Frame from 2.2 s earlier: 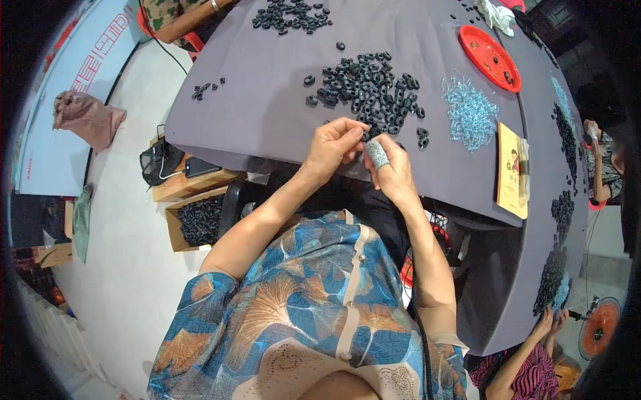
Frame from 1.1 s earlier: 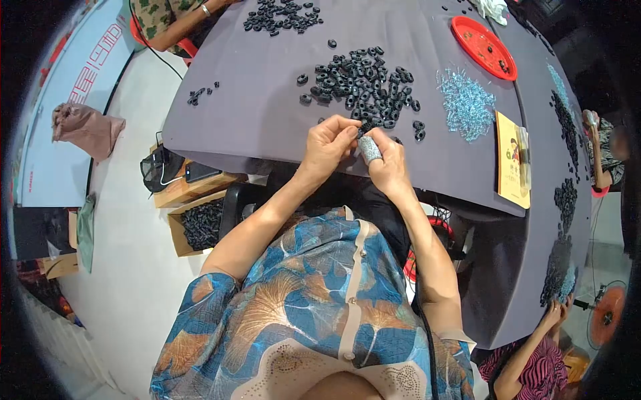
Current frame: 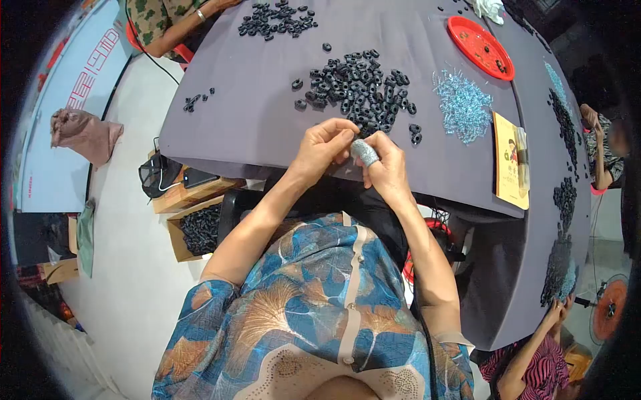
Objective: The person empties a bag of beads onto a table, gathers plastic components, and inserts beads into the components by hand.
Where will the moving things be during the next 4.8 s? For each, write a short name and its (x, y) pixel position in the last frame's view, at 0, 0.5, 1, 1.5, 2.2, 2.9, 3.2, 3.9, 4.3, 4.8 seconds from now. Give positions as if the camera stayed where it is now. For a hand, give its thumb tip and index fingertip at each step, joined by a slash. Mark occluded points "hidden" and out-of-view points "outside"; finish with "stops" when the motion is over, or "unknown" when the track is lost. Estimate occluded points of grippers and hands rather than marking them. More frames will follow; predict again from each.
black oval plastic component: (358, 136) (356, 147) (357, 151) (359, 151) (352, 143) stops
right hand: (365, 155)/(361, 149) (349, 160)/(354, 139) (345, 161)/(355, 139) (345, 158)/(357, 141) (455, 142)/(455, 131) (457, 152)/(453, 137) (458, 150)/(456, 136) (453, 149)/(451, 139) (457, 151)/(450, 135) (458, 152)/(450, 139)

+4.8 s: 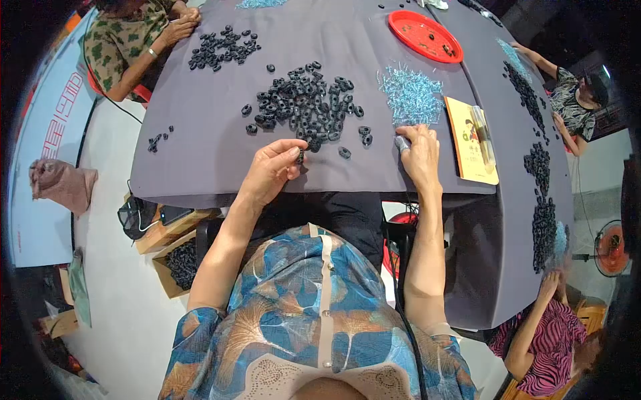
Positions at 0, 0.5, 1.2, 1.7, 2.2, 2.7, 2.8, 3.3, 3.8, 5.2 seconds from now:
black oval plastic component: (251, 128) (251, 128) (251, 128) (250, 128) (289, 141) (311, 153) (312, 155) (311, 155) (307, 155) (275, 140)
small light blue beads: hidden hidden (383, 124) (381, 124) (375, 126) (323, 148) (321, 150) (320, 152) (315, 156) hidden
left hand: (297, 148)/(305, 144) (288, 141)/(296, 146) (253, 149)/(261, 139) (252, 133)/(251, 122) (283, 138)/(295, 139) (308, 158)/(316, 147) (310, 159)/(316, 148) (307, 156)/(314, 148) (299, 151)/(305, 147) (268, 135)/(272, 135)
right hand: (411, 144)/(402, 133) (408, 140)/(404, 126) (391, 132)/(385, 124) (389, 133)/(383, 125) (379, 133)/(376, 125) (346, 166)/(331, 146) (346, 166)/(330, 148) (342, 166)/(329, 148) (335, 169)/(323, 153) (352, 149)/(351, 142)

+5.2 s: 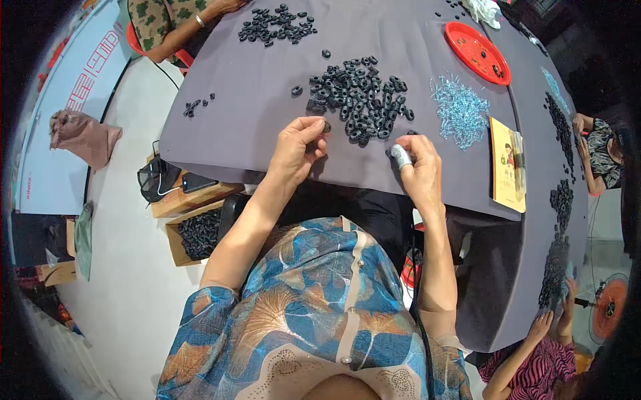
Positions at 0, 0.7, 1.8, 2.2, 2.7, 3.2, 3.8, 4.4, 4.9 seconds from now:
black oval plastic component: (327, 127) (338, 138) (328, 130) (330, 131) (331, 130) (331, 131) (331, 131) (335, 131) (339, 136)
black oval plastic component: hidden hidden hidden hidden hidden hidden (359, 96) (366, 141) (358, 144)
left hand: (320, 120)/(323, 121) (333, 133)/(335, 133) (320, 126)/(325, 126) (321, 126)/(326, 125) (322, 127)/(327, 126) (323, 126)/(326, 126) (324, 127)/(327, 126) (327, 127)/(329, 127) (333, 130)/(334, 127)
right hand: (402, 152)/(402, 145) (369, 151)/(363, 139) (344, 107)/(332, 96) (361, 100)/(353, 89) (365, 102)/(355, 94) (342, 88)/(337, 83) (367, 97)/(361, 91) (368, 144)/(362, 134) (360, 148)/(360, 139)

